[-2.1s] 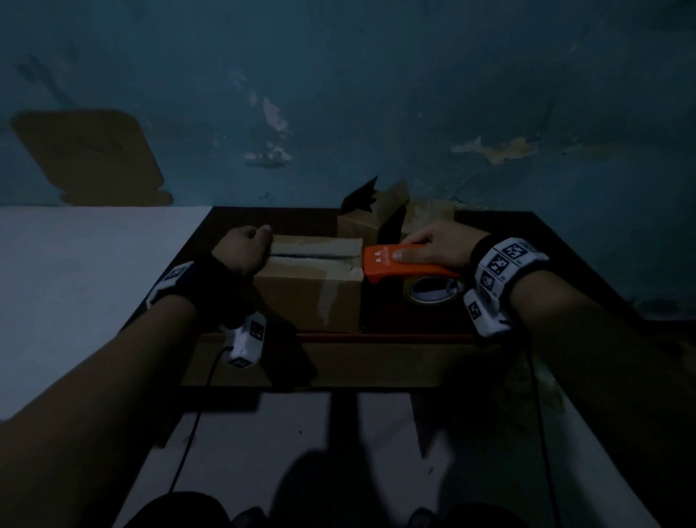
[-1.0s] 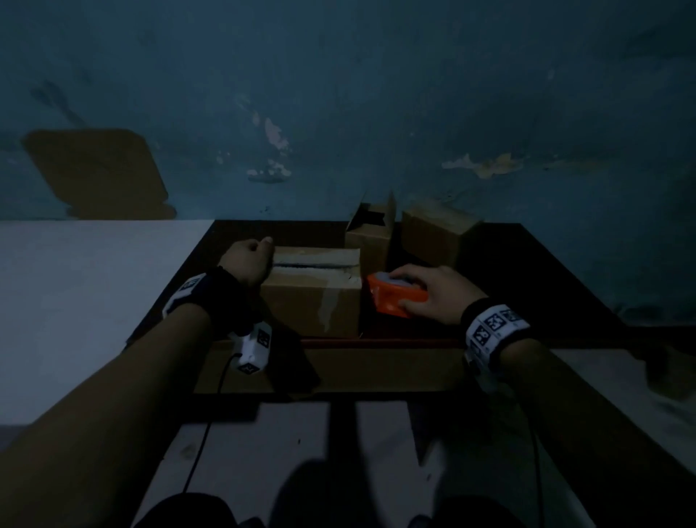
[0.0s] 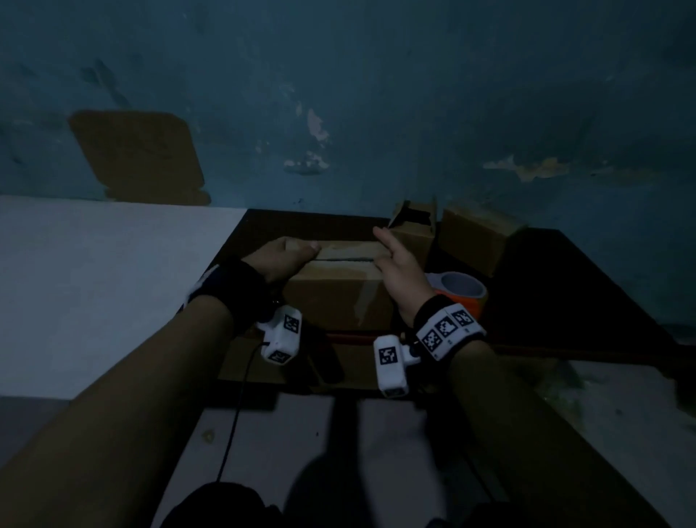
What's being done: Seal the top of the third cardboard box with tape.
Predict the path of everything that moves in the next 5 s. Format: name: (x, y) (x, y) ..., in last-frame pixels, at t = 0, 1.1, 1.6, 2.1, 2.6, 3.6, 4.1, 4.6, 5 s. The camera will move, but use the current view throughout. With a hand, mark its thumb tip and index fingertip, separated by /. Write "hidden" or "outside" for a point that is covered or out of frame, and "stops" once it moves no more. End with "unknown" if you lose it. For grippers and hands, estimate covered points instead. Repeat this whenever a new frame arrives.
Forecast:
taped cardboard box: (337, 284) (334, 278) (330, 268) (340, 255) (364, 259) (370, 261) stops
orange tape dispenser: (448, 298) (448, 298) (442, 304) (473, 287) (460, 266) (441, 242) (464, 238) (473, 248) (463, 252)
left hand: (322, 241)/(308, 246) (359, 260)/(355, 262) (375, 284)/(371, 250) (338, 277)/(353, 249) (359, 271)/(372, 240) (351, 224)/(355, 245) (328, 237)/(333, 246) (319, 250)/(319, 252) (322, 256)/(325, 263)
right hand: (377, 255)/(372, 228) (419, 238)/(409, 234) (417, 314)/(435, 290) (444, 297)/(450, 283) (428, 277)/(435, 269) (413, 237)/(423, 245) (434, 212)/(469, 244) (452, 227)/(465, 253) (444, 231)/(461, 257)

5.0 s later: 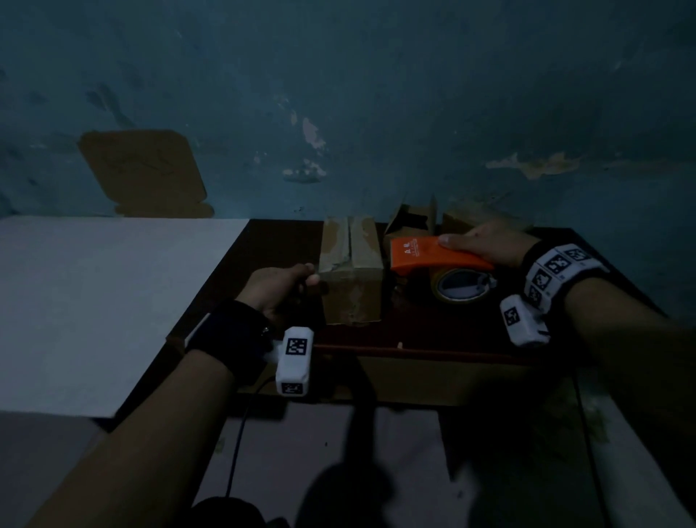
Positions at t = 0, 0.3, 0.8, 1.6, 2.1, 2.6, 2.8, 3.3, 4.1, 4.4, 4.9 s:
taped cardboard box: (352, 270) (352, 270) (352, 270) (312, 271) (306, 274) (310, 276) (310, 277) (307, 275) (310, 275) stops
orange tape dispenser: (440, 262) (435, 271) (429, 274) (384, 280) (389, 285) (405, 282) (424, 284) (407, 283) (393, 273) stops
left hand: (312, 266)/(315, 273) (315, 268)/(317, 282) (313, 273)/(314, 289) (306, 240)/(295, 237) (314, 253)/(299, 236) (308, 255)/(298, 245) (308, 255)/(299, 246) (302, 254)/(302, 241) stops
right hand: (436, 237)/(458, 263) (429, 247)/(450, 273) (423, 251)/(445, 276) (380, 258)/(401, 282) (385, 265)/(397, 294) (403, 262)/(414, 289) (420, 264)/(434, 291) (396, 265)/(419, 287) (376, 264)/(417, 258) (368, 265)/(401, 258) (365, 267)/(393, 248)

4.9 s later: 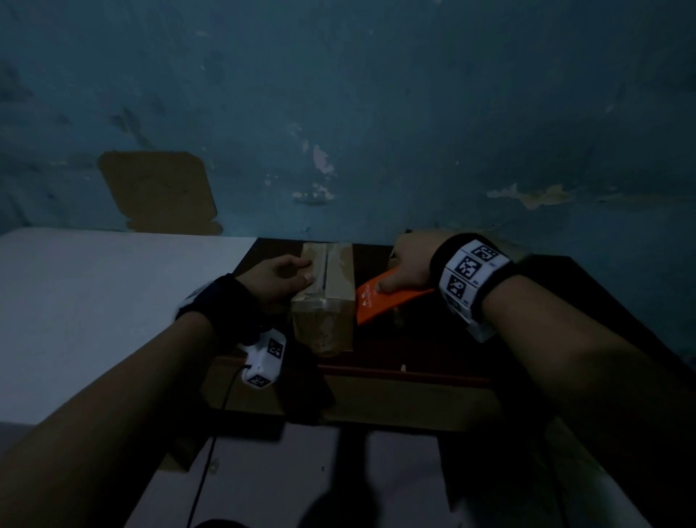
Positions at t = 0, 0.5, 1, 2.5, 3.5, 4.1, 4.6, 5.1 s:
orange tape dispenser: (399, 296) (413, 304) (399, 283) (407, 318) stops
left hand: (314, 275)/(311, 262) (310, 276)/(309, 262) (309, 270)/(309, 257) (293, 298)/(308, 291) (307, 310)/(306, 297) (308, 310)/(306, 297) (294, 289)/(304, 297) (310, 305)/(305, 298)
right hand: (373, 290)/(399, 273) (391, 287)/(407, 273) (395, 265)/(423, 289) (360, 299)/(344, 294) (336, 313)/(347, 296) (342, 306)/(349, 295) (340, 288)/(356, 300) (335, 304)/(353, 302)

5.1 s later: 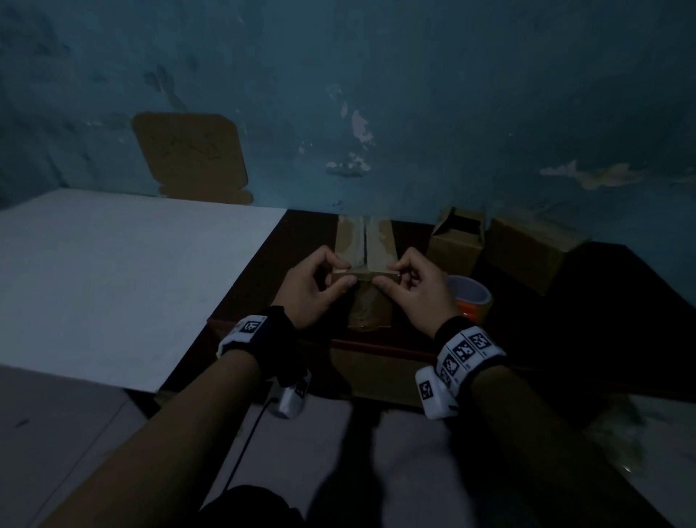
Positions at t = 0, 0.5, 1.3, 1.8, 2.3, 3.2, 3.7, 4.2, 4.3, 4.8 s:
taped cardboard box: (367, 272) (366, 271) (365, 271) (367, 270) (335, 255) (335, 249) (339, 254) (344, 257) (349, 262) (359, 272)
left hand: (350, 280)/(346, 271) (348, 278)/(346, 272) (357, 279)/(346, 270) (360, 277)/(348, 271) (340, 265)/(325, 251) (307, 261)/(321, 240) (331, 299)/(335, 285) (335, 251)/(327, 229) (338, 250)/(338, 238) (342, 254)/(346, 242)
right hand: (377, 280)/(397, 279) (388, 272)/(398, 278) (398, 279)/(400, 282) (383, 277)/(401, 276) (363, 257)/(342, 274) (350, 265)/(338, 249) (343, 275)/(351, 237) (368, 233)/(370, 230) (373, 240)/(376, 235) (382, 249)/(381, 233)

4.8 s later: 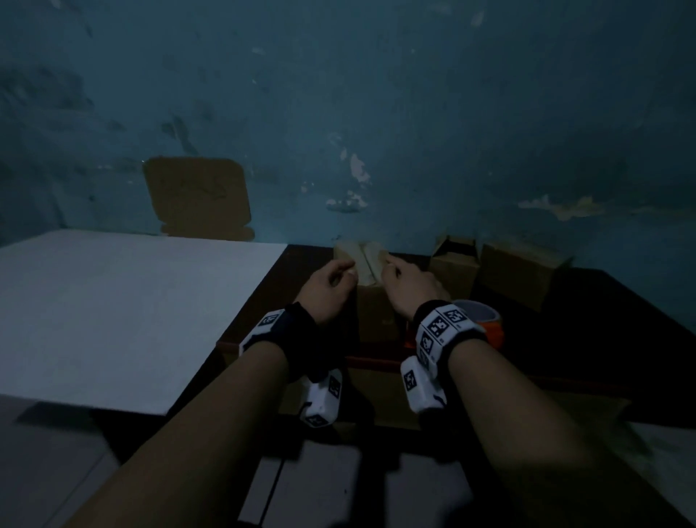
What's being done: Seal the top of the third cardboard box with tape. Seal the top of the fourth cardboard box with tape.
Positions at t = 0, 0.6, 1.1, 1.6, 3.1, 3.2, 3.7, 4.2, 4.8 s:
taped cardboard box: (370, 287) (372, 290) (375, 291) (393, 291) (442, 289) stops
orange tape dispenser: (465, 324) (465, 324) (465, 324) (445, 330) (474, 289) (472, 292) (481, 299) (477, 305) (468, 311)
left hand: (355, 269)/(356, 261) (351, 268)/(362, 262) (353, 268)/(364, 263) (366, 268)/(378, 264) (442, 272)/(451, 283) (439, 271)/(449, 283) (440, 267)/(452, 279) (459, 273)/(454, 297) (428, 283)/(429, 289)
right hand: (391, 264)/(387, 253) (392, 264)/(388, 253) (394, 264)/(391, 253) (451, 340)/(462, 315) (494, 288)/(494, 283) (498, 294)/(492, 287) (512, 302)/(495, 296) (514, 310)/(497, 304) (506, 309)/(486, 310)

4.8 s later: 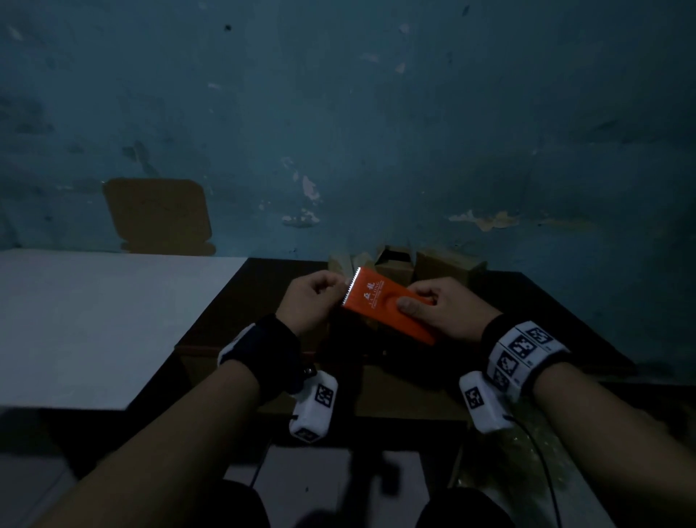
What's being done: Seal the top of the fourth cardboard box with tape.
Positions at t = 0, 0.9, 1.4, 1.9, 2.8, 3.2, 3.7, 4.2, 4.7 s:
orange tape dispenser: (390, 306) (393, 317) (392, 296) (411, 285) (432, 287) (424, 296) (417, 300) (417, 301) (393, 298)
left hand: (346, 282)/(349, 287) (347, 291)/(354, 297) (340, 272)/(342, 290) (336, 269)/(337, 291) (325, 278)/(329, 291) (328, 286)/(331, 295) (327, 284)/(334, 304) (322, 301)/(321, 314) (322, 267)/(324, 275)
right hand: (397, 298)/(392, 301) (395, 309)/(395, 309) (393, 273)/(399, 293) (411, 257)/(424, 287) (425, 262)/(442, 285) (419, 275)/(430, 297) (411, 279)/(427, 300) (410, 281)/(421, 303) (387, 276)/(399, 299)

